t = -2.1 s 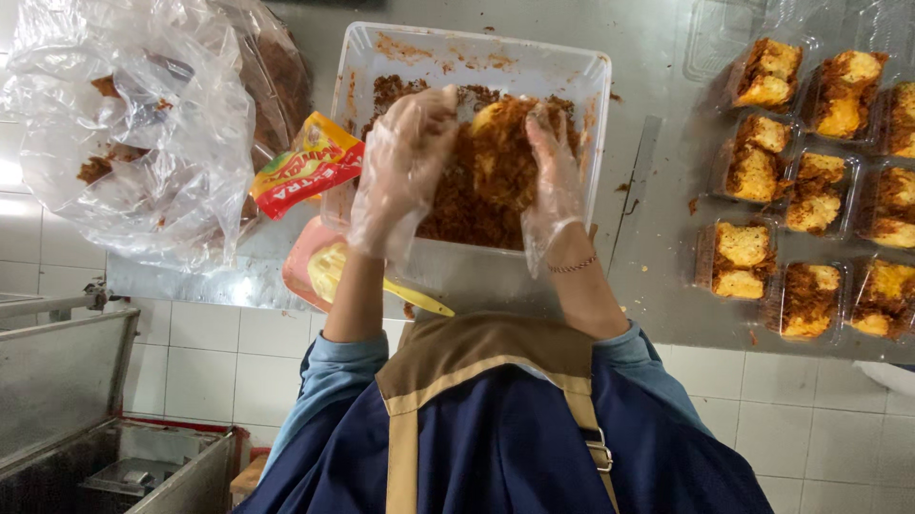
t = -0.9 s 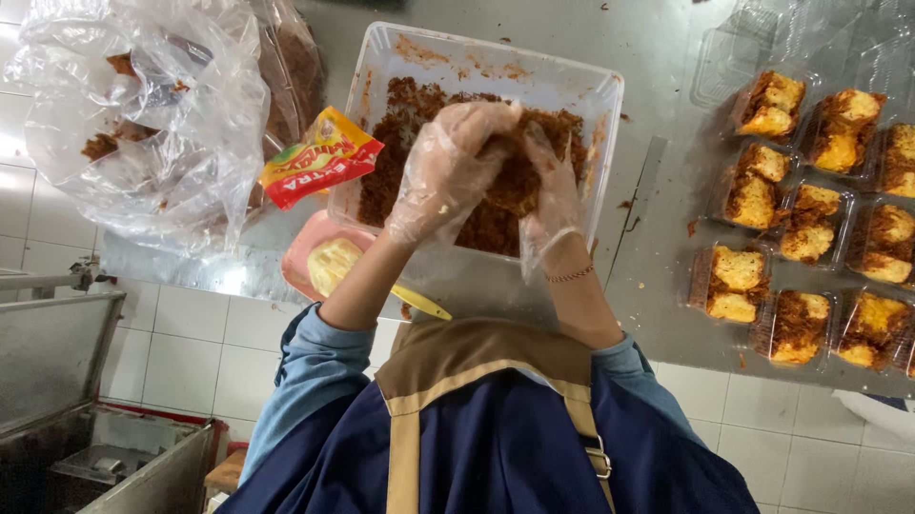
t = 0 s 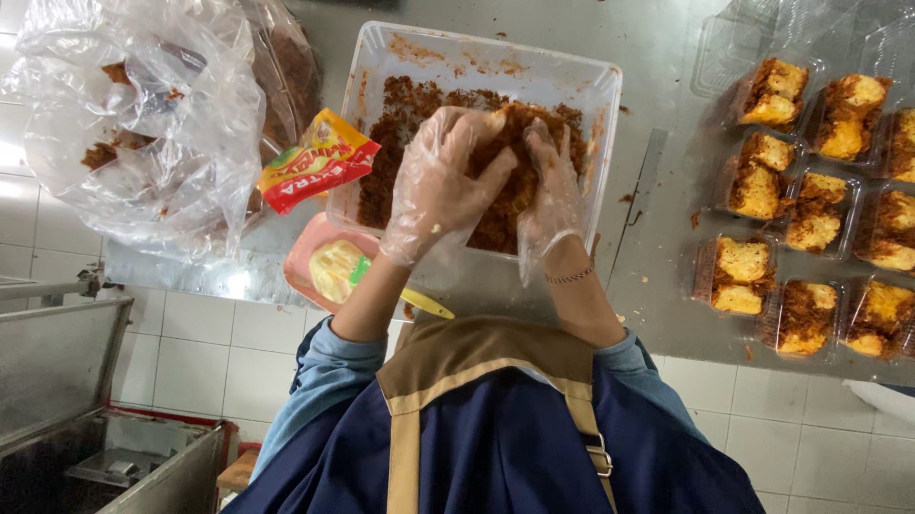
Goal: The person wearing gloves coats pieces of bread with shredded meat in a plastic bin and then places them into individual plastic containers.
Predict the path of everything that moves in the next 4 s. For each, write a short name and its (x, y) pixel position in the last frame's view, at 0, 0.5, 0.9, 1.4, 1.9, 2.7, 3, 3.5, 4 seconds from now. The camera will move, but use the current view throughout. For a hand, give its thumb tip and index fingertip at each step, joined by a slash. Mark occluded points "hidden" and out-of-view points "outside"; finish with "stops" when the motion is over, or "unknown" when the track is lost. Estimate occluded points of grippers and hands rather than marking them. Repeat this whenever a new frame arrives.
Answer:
bread piece coated with shredded meat: (515, 150) (522, 149) (551, 139) (532, 134) (531, 127) (536, 152) (538, 152) (522, 148) outside
left hand: (494, 158)/(492, 128) (491, 144)/(491, 97) (472, 226)/(479, 203) (540, 178)/(544, 142) (521, 160)/(522, 129) (527, 167)/(501, 80) (523, 162)/(490, 87) (471, 147)/(462, 87) (491, 164)/(483, 129)
right hand: (533, 140)/(554, 123) (555, 129)/(547, 117) (604, 125)/(594, 106) (573, 125)/(562, 120) (543, 140)/(546, 118) (517, 161)/(549, 114) (559, 168)/(539, 123) (510, 143)/(552, 108) outside

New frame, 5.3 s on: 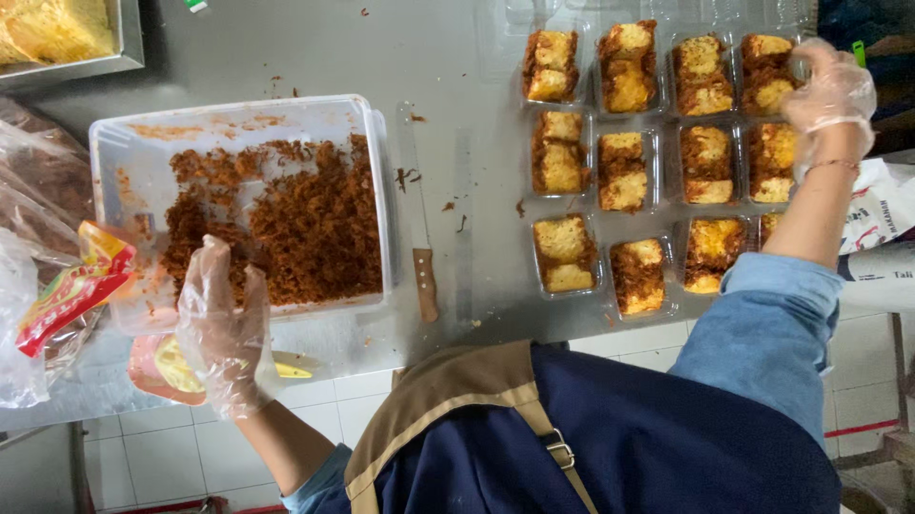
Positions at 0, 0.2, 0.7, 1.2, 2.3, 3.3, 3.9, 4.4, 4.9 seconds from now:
bread piece coated with shredded meat: (769, 74) (761, 85) (734, 81) (736, 84) (741, 81) (749, 69) (748, 56) stops
left hand: (249, 270)/(222, 247) (245, 270)/(220, 251) (263, 259)/(251, 240) (265, 253)/(254, 235) (259, 246)/(247, 232) (253, 247)/(241, 233) (270, 249)/(261, 236) (261, 249)/(258, 236) (254, 254)/(247, 240)
right hand: (784, 103)/(796, 58) (758, 119)/(765, 69) (714, 104)/(713, 84) (747, 62)/(747, 51) (738, 60)/(741, 44) (769, 56)/(767, 51) (617, 48)/(605, 35) (595, 76)/(614, 10) (593, 46)/(610, 40)

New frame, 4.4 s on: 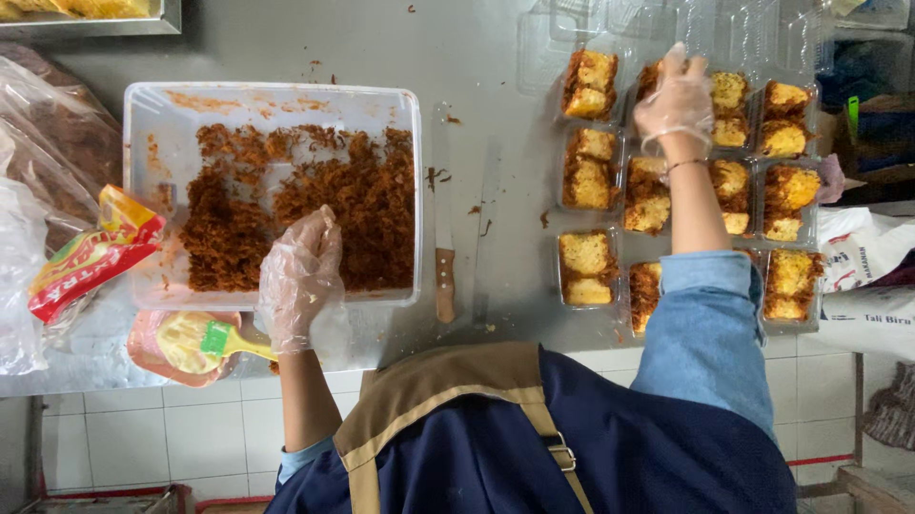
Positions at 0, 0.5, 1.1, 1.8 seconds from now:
left hand: (335, 227)/(329, 214) (325, 232)/(318, 216) (343, 260)/(326, 262) (292, 233)/(253, 195)
right hand: (648, 114)/(675, 58) (647, 88)/(662, 85) (370, 164)/(369, 161) (357, 253)/(341, 233)

